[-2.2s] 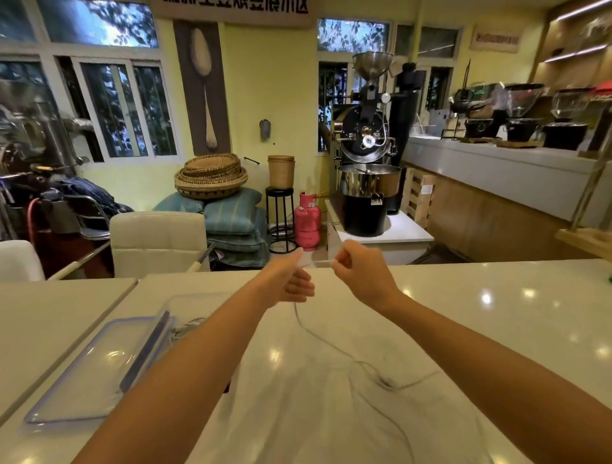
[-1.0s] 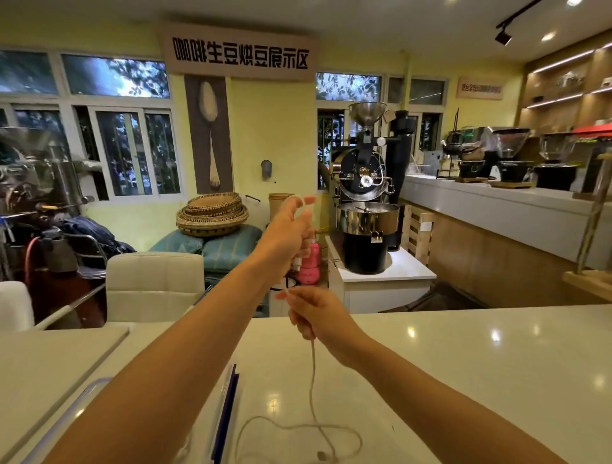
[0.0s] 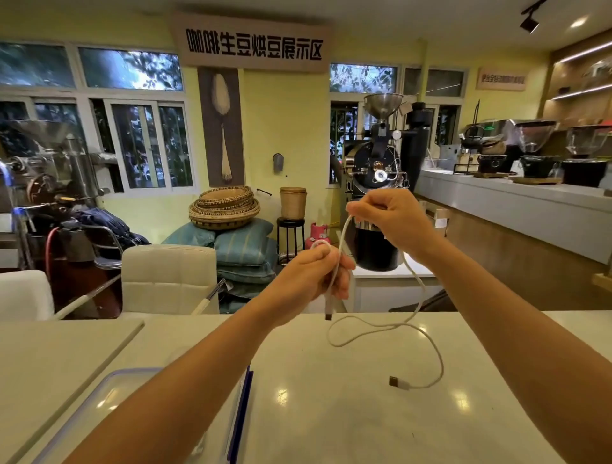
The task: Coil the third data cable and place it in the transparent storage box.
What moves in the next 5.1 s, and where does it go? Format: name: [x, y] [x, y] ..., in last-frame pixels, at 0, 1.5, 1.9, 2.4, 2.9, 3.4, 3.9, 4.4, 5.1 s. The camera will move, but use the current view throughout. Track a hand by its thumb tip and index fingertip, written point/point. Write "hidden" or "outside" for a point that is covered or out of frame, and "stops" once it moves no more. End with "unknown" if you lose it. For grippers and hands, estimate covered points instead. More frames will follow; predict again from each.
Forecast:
white data cable: [340, 258] [347, 270] [350, 261] [312, 287] [349, 276] [344, 279] [325, 255] [327, 266] [316, 255]
left hand: [336, 250]/[354, 271] [347, 248]/[362, 281] [354, 224]/[368, 243] [322, 228]/[328, 242] [351, 276]/[351, 302] [355, 238]/[361, 259] [310, 218]/[315, 233] [311, 207]/[317, 221] [327, 227]/[326, 245]
right hand: [343, 202]/[350, 217] [345, 251]/[355, 251] [341, 256]/[344, 267] [316, 323]/[307, 331] [367, 251]/[367, 252] [334, 250]/[322, 260] [341, 278]/[354, 307] [328, 312]/[342, 304] [316, 281]/[314, 292]

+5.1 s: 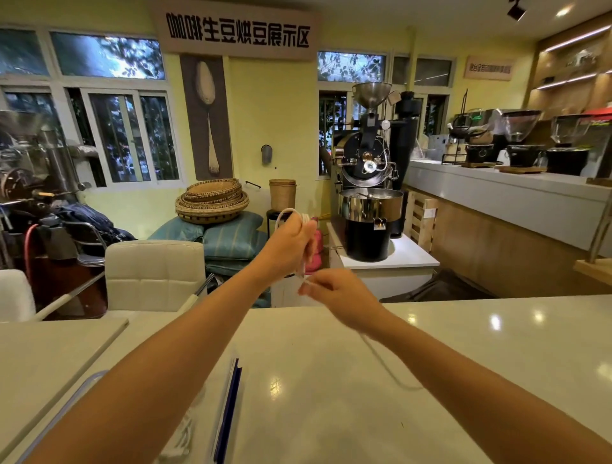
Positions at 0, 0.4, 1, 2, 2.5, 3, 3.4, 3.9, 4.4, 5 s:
white data cable: [302, 249] [320, 264] [308, 249] [329, 273] [324, 278] [320, 273] [314, 273] [305, 275] [289, 295] [249, 334]
left hand: [313, 220]/[312, 238] [330, 245]/[331, 275] [316, 220]/[320, 242] [329, 257]/[336, 271] [318, 247]/[323, 271] [312, 244]/[318, 268] [308, 244]/[309, 263] [300, 251]/[300, 266] [290, 269]/[291, 292] [252, 319]/[256, 325]
right hand: [302, 275]/[301, 287] [337, 231]/[338, 233] [294, 294]/[285, 306] [334, 244]/[342, 267] [339, 248]/[340, 270] [329, 253]/[317, 257] [320, 250]/[304, 263] [302, 282]/[293, 260] [297, 269]/[295, 281] [262, 314]/[255, 332]

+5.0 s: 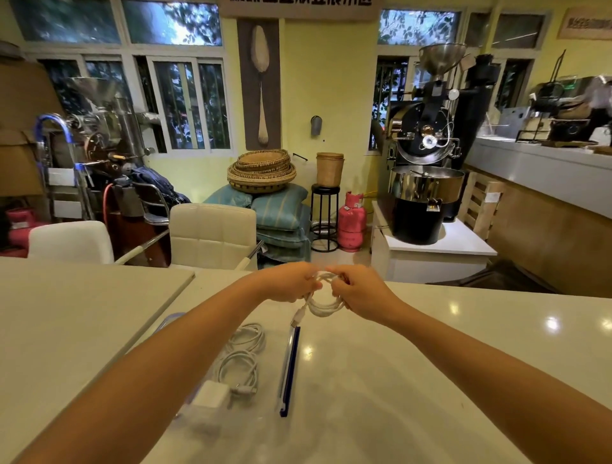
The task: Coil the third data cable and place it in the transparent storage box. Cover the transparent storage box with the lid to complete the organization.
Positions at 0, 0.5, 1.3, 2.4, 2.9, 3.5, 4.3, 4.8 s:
white data cable: [323, 294] [271, 321] [273, 347] [273, 347] [261, 354] stops
clear lid with blue rim: [170, 323] [170, 323] [170, 323] [170, 323] [170, 323] [142, 375] [124, 365] [164, 331]
left hand: [320, 281]/[323, 288] [267, 315]/[258, 310] [264, 338]/[258, 336] [259, 338]/[255, 321] [169, 295]/[173, 296] [131, 354]/[134, 358] [108, 353]/[110, 353] [148, 329]/[153, 331]
right hand: [331, 277]/[325, 294] [281, 303]/[277, 305] [275, 327]/[275, 320] [276, 340]/[277, 322] [187, 303]/[198, 288] [159, 347]/[204, 332] [154, 345]/[190, 326] [225, 308]/[224, 294]

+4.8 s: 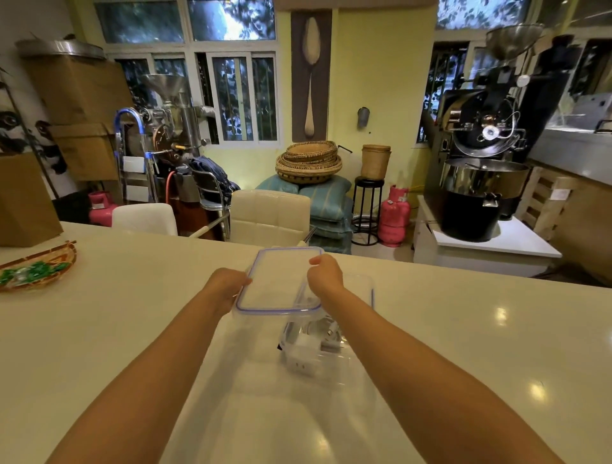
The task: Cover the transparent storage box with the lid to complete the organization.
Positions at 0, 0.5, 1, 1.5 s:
clear lid with blue rim: [281, 280] [330, 313] [332, 309] [332, 308]
left hand: [247, 286]/[250, 289] [283, 306]/[290, 310] [290, 299]/[288, 308] [294, 294]/[288, 298]
right hand: [314, 273]/[308, 263] [355, 308]/[356, 298] [363, 311]/[358, 305] [361, 308]/[361, 303]

